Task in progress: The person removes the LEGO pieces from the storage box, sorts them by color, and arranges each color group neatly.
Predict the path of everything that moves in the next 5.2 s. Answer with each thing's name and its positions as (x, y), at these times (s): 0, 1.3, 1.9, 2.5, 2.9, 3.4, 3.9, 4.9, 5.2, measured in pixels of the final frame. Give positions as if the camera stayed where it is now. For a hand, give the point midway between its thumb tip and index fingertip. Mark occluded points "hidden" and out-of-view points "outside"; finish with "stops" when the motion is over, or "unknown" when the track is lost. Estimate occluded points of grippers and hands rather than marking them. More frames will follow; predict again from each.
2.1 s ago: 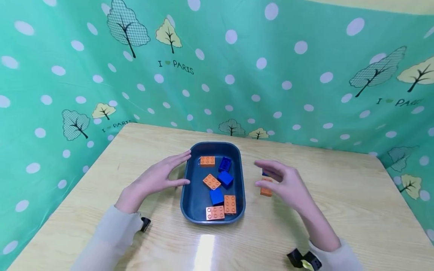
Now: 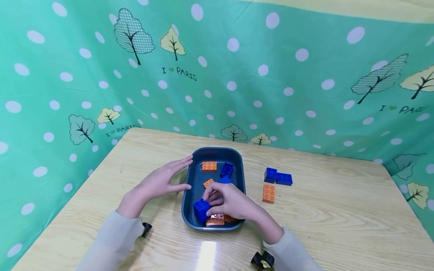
blue square LEGO brick: (202, 210) (202, 202) (264, 168) (298, 168) (300, 173) (299, 176) stops
right hand: (202, 209) (203, 200) (266, 171) (302, 169) (303, 174) (301, 178) (300, 176) (283, 175) (256, 176)

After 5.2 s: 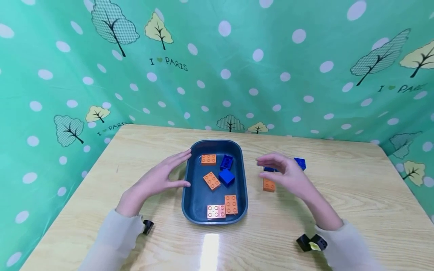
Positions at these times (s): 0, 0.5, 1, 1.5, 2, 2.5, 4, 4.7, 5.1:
blue square LEGO brick: (227, 177) (227, 177) (218, 183) (208, 201) (202, 195) (203, 183) (299, 142) (313, 160) (310, 163)
right hand: (257, 167) (223, 166) (213, 181) (207, 199) (200, 197) (199, 188) (301, 144) (315, 163) (313, 165)

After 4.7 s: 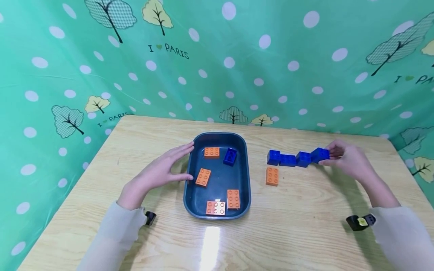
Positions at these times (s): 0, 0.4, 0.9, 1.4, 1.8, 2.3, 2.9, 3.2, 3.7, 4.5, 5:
blue rectangular LEGO brick: (230, 157) (230, 157) (230, 157) (230, 157) (230, 157) (230, 157) (230, 157) (230, 157) (224, 156) (213, 154) (227, 144)
right hand: (322, 159) (319, 161) (319, 156) (303, 145) (262, 146) (222, 141) (206, 145) (210, 146) (211, 161) (208, 154) (228, 142)

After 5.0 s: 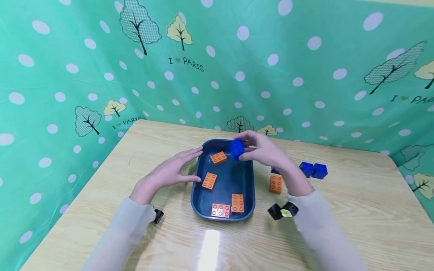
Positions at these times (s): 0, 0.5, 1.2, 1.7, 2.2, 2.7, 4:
blue rectangular LEGO brick: (236, 148) (299, 141) (338, 165) (331, 173) stops
right hand: (236, 147) (300, 141) (339, 165) (334, 176) (337, 166) (275, 164) (205, 186)

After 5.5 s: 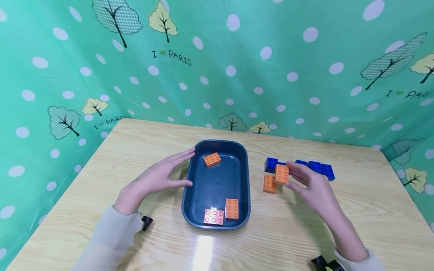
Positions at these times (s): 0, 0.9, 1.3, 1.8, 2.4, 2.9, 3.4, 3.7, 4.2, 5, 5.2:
orange LEGO brick: (281, 175) (283, 186) stops
orange LEGO brick: (214, 217) (214, 217) (214, 217) (214, 217) (203, 213) (202, 214) (205, 217) (207, 217) (208, 217) (235, 185) (262, 173)
right hand: (284, 175) (284, 187) (272, 187) (214, 213) (199, 215) (201, 214) (203, 216) (205, 217) (207, 216) (235, 186) (262, 175)

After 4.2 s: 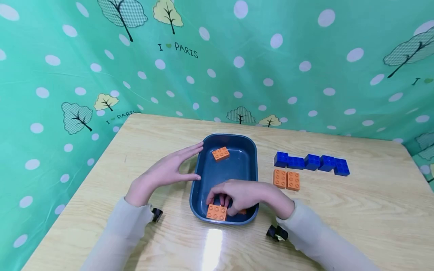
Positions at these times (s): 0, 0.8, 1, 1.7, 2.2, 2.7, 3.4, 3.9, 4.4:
orange LEGO brick: (216, 213) (243, 182) (272, 169) (310, 185) (306, 184) stops
orange LEGO brick: (243, 212) (243, 212) (243, 212) (243, 212) (243, 212) (243, 212) (243, 212) (228, 203) (214, 198)
right hand: (215, 211) (243, 183) (272, 171) (312, 186) (308, 187) (302, 181) (233, 202) (225, 203) (211, 199)

